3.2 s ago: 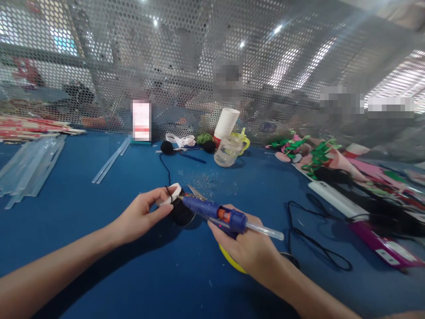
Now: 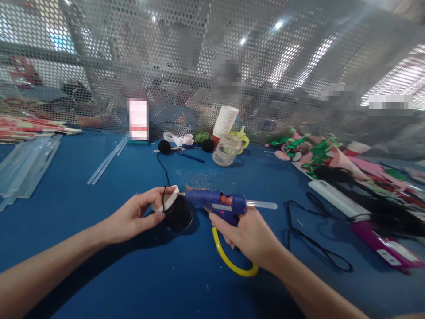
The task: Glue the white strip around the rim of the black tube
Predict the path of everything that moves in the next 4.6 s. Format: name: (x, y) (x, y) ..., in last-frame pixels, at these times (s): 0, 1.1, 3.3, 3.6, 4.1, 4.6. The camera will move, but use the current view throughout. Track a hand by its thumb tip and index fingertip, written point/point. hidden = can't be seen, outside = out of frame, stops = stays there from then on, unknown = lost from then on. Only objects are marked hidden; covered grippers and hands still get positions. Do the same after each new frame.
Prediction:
blue hot glue gun: (221, 203) (216, 218) (214, 220) (219, 204) (221, 188) (220, 178)
left hand: (169, 212)/(159, 217) (167, 211)/(157, 216) (167, 211)/(155, 216) (167, 212)/(156, 216) (166, 214)/(157, 217) (161, 224)/(156, 228)
right hand: (210, 212)/(211, 219) (215, 233)/(209, 232) (204, 228)/(204, 226) (209, 214)/(212, 223) (210, 201)/(222, 221) (220, 179)/(223, 191)

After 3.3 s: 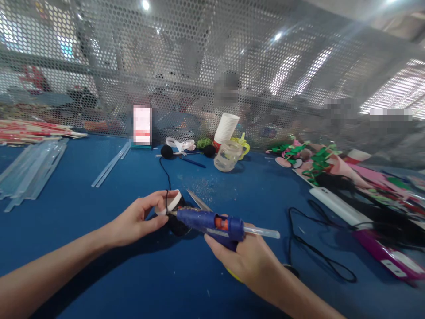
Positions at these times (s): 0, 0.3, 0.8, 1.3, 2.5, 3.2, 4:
black yarn-wrapped cup with white rim: (175, 216) (179, 214) (178, 215) (175, 222) (177, 236) (179, 252) (177, 239)
blue hot glue gun: (216, 225) (221, 209) (223, 194) (222, 184) (224, 191) stops
black yarn strand: (167, 176) (167, 176) (167, 176) (167, 176) (185, 182) stops
left hand: (171, 215)/(159, 220) (171, 216)/(160, 220) (170, 218)/(161, 220) (165, 227)/(160, 231) (173, 226)/(164, 228) (168, 233)/(165, 236) (165, 219)/(167, 218)
right hand: (207, 232)/(207, 231) (211, 219)/(215, 228) (213, 206)/(224, 226) (222, 185)/(225, 197) (196, 206)/(203, 214) (197, 213)/(207, 220) (197, 216)/(207, 220)

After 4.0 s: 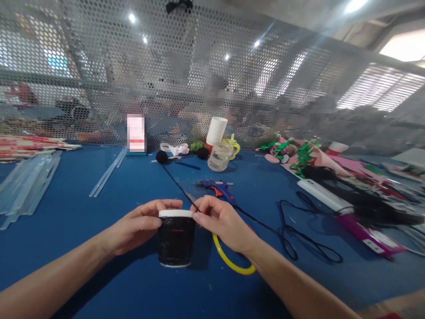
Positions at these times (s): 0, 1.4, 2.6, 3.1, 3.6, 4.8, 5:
black yarn-wrapped cup with white rim: (177, 237) (174, 236) (174, 223) (177, 217) stops
blue hot glue gun: (218, 187) (218, 187) (215, 185) (223, 173) (223, 216) (216, 219) (215, 221)
black yarn strand: (181, 188) (176, 190) (164, 184) stops
left hand: (165, 220)/(167, 219) (179, 231)/(173, 231) (170, 217)/(164, 225) (172, 215)/(164, 223) (172, 210)/(165, 217) stops
right hand: (194, 215)/(204, 218) (187, 218)/(195, 225) (220, 189)/(220, 189) (220, 189)/(219, 185) (210, 227)/(209, 224) (206, 228)/(206, 230) (207, 229)/(205, 229)

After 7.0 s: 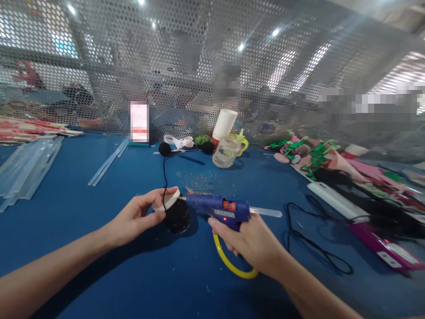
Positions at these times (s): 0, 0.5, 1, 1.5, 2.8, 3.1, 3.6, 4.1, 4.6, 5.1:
black yarn-wrapped cup with white rim: (175, 213) (175, 213) (175, 213) (175, 213) (175, 212) (175, 213) (174, 213) (171, 213) (171, 215) (171, 223)
blue hot glue gun: (223, 209) (222, 213) (223, 210) (221, 203) (222, 207) (222, 208) (222, 210) (228, 178) (218, 183) (227, 189)
left hand: (169, 211)/(160, 216) (169, 212)/(159, 216) (168, 212)/(159, 217) (168, 212)/(158, 217) (166, 213)/(158, 218) (166, 213)/(158, 217) (168, 213)/(157, 218) (166, 212)/(155, 216) (164, 219)/(156, 223) (167, 222)/(159, 224)
right hand: (210, 220)/(215, 233) (209, 224)/(213, 234) (209, 222)/(215, 235) (209, 214)/(214, 225) (209, 219)/(215, 231) (209, 220)/(214, 232) (208, 223)/(213, 232) (221, 184)/(225, 196) (209, 181)/(212, 188) (173, 192)/(174, 202)

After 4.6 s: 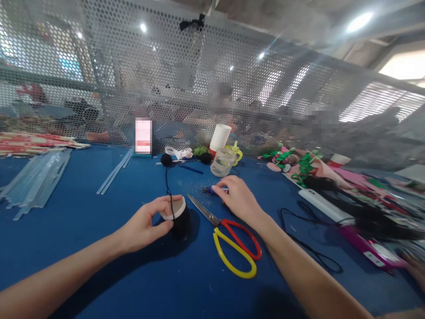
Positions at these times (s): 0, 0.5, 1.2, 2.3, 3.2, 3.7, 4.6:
black yarn-wrapped cup with white rim: (177, 218) (178, 224) (183, 233) (177, 228) (185, 238) (184, 228) (181, 230)
blue hot glue gun: (218, 189) (226, 193) stops
black yarn strand: (167, 186) (175, 183) (190, 186) (194, 188) (191, 188) (189, 190) (187, 189)
left hand: (172, 222)/(165, 224) (175, 223)/(168, 225) (181, 222)/(173, 227) (177, 220)/(172, 224) (180, 225)/(178, 229) (176, 216)/(177, 217) (178, 223)/(178, 218)
right hand: (210, 187)/(213, 194) (179, 197)/(181, 205) (199, 207)/(203, 216) (204, 212)/(210, 221) (199, 212)/(207, 219) (198, 211)/(207, 215) (195, 214)/(204, 221)

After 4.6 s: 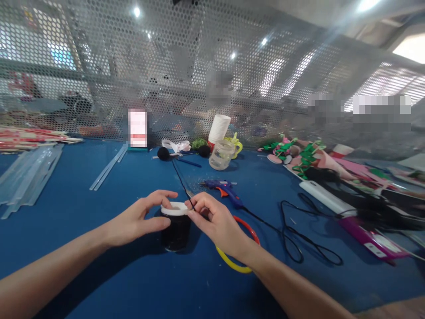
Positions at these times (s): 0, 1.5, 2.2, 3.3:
black yarn-wrapped cup with white rim: (175, 227) (184, 216) (186, 208) (184, 209)
blue hot glue gun: (224, 187) (220, 183) (226, 204) (221, 218)
black yarn strand: (183, 184) (174, 177) stops
left hand: (172, 220)/(173, 215) (175, 212)/(171, 214) (176, 205)/(170, 209) (178, 206)/(173, 211)
right hand: (190, 210)/(200, 217) (226, 192)/(226, 188) (214, 213)/(217, 222) (214, 221)/(215, 229)

